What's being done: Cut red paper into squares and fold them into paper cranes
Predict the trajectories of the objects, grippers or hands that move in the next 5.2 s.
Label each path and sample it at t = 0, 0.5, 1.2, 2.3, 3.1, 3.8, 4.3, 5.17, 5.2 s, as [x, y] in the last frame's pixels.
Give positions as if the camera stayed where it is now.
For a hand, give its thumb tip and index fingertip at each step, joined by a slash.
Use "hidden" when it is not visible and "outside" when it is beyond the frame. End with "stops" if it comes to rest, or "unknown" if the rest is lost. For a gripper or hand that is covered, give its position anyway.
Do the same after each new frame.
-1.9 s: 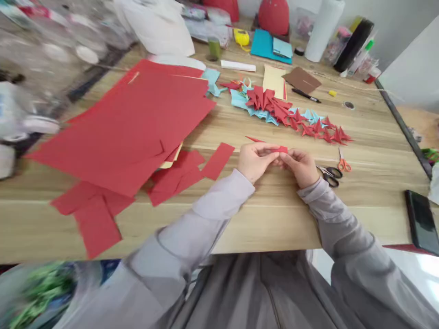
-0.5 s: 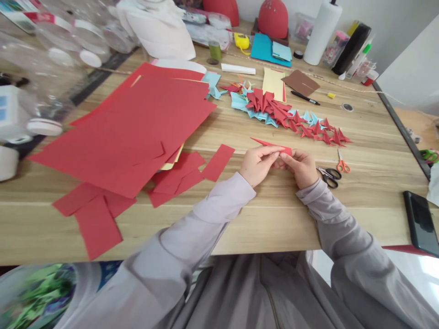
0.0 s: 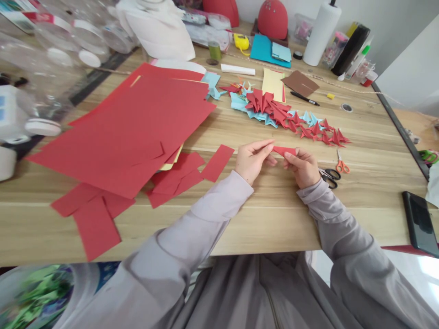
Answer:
folded red paper airplane: [281, 150] [283, 152] [290, 150] [285, 148] [297, 152] [288, 162] [279, 173] [296, 158] [298, 157]
left hand: [278, 144]/[277, 140] [281, 147]/[278, 144] [286, 162]/[281, 152] [280, 154]/[277, 149] [281, 155]/[280, 155] [275, 153]/[277, 152] [283, 156]/[284, 156] [280, 149]/[275, 147] [280, 149]/[274, 147]
right hand: [284, 152]/[290, 160] [285, 150]/[285, 161] [308, 136]/[291, 159] [278, 158]/[282, 157] [296, 163]/[297, 162] [296, 172]/[281, 164] [288, 182]/[279, 178] [298, 167]/[296, 163] [298, 166]/[298, 162]

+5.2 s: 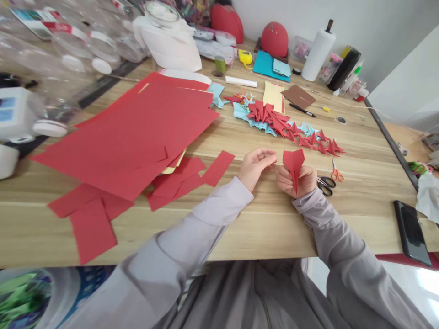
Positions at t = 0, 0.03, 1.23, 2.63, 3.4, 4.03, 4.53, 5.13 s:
folded red paper airplane: [294, 165] [295, 164] [303, 161] [280, 157] hidden hidden hidden hidden
large red paper sheet: [134, 135] [134, 135] [134, 135] [134, 135] [134, 135] [134, 135] [139, 126] outside
left hand: [279, 157]/[274, 154] [279, 157]/[273, 155] [284, 162]/[280, 160] [254, 142]/[252, 142] [252, 143]/[251, 143] [264, 158]/[266, 156] [199, 137]/[202, 138] unknown
right hand: [295, 174]/[293, 170] [295, 173]/[295, 170] [289, 164]/[293, 159] [287, 169]/[286, 173] [274, 148]/[274, 153] [300, 151]/[304, 168] [296, 154]/[299, 168] [296, 152]/[298, 168]

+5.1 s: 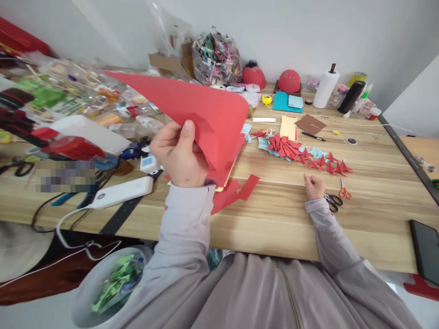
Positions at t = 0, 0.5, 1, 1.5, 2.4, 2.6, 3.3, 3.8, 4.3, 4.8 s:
large red paper sheet: [206, 114] [295, 176] [288, 209] [293, 216] [284, 192] stops
left hand: [192, 119]/[187, 118] [268, 179]/[266, 179] [261, 189]/[260, 178] [262, 219]/[275, 211] [258, 212]/[266, 209] [260, 205]/[262, 214] [245, 197]/[246, 189] [283, 215]/[286, 197] [281, 218]/[284, 197] [282, 218]/[285, 196]
right hand: [304, 174]/[307, 186] [312, 202]/[319, 179] [311, 208]/[309, 208] [320, 208]/[312, 216] [314, 222]/[308, 220] [316, 209]/[314, 212] [313, 205]/[313, 210] [311, 203]/[313, 208] [312, 203]/[314, 208] [313, 205]/[316, 209]

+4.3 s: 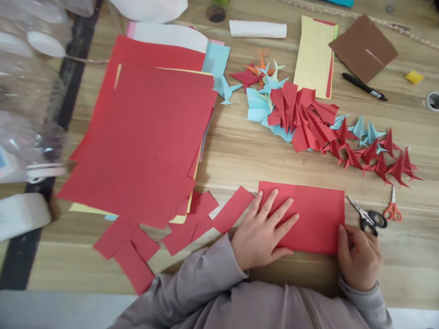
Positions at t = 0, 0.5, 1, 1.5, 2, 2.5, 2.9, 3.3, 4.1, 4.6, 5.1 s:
right hand: [340, 228]/[341, 232] [340, 228]/[342, 233] [340, 227]/[342, 232] [340, 228]/[340, 232] [339, 227]/[338, 233] [338, 227]/[337, 232] [339, 227]/[340, 220] [340, 227]/[340, 213] [329, 216]/[334, 197] [336, 221]/[340, 204] [343, 226]/[338, 215]

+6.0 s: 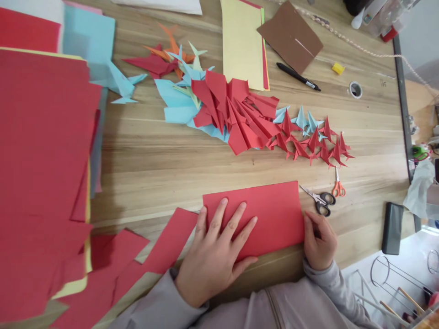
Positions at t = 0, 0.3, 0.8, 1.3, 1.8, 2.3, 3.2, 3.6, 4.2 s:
large red paper sheet: [258, 220] [258, 220] [257, 220] [257, 219] [259, 215] [258, 209] [257, 209] [260, 212] [258, 221]
left hand: [259, 256]/[255, 219] [259, 256]/[255, 219] [258, 256]/[256, 218] [259, 255]/[256, 218] [258, 251]/[258, 213] [256, 240]/[258, 207] [252, 236]/[251, 207] [258, 222]/[250, 198] [258, 230]/[255, 204]
right hand: [307, 219]/[303, 213] [306, 217]/[303, 212] [294, 216]/[291, 197] [280, 213]/[288, 191] [270, 231]/[288, 187] [268, 219]/[289, 182] [270, 212]/[289, 180] [271, 217]/[288, 185] [279, 225]/[287, 195]

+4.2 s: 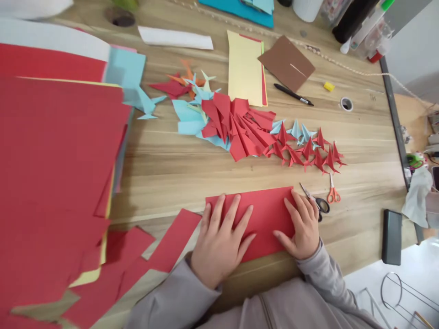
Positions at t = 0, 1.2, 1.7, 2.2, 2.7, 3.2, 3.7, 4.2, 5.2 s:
large red paper sheet: [255, 225] [254, 225] [254, 224] [254, 224] [258, 223] [258, 218] [255, 212] [253, 210] [253, 216]
right hand: [275, 229]/[284, 200] [277, 223]/[283, 200] [277, 223]/[283, 204] [279, 223]/[287, 199] [274, 221]/[280, 199] [268, 222]/[281, 193] [268, 215]/[281, 189] [272, 213]/[281, 189] [275, 212]/[281, 190]

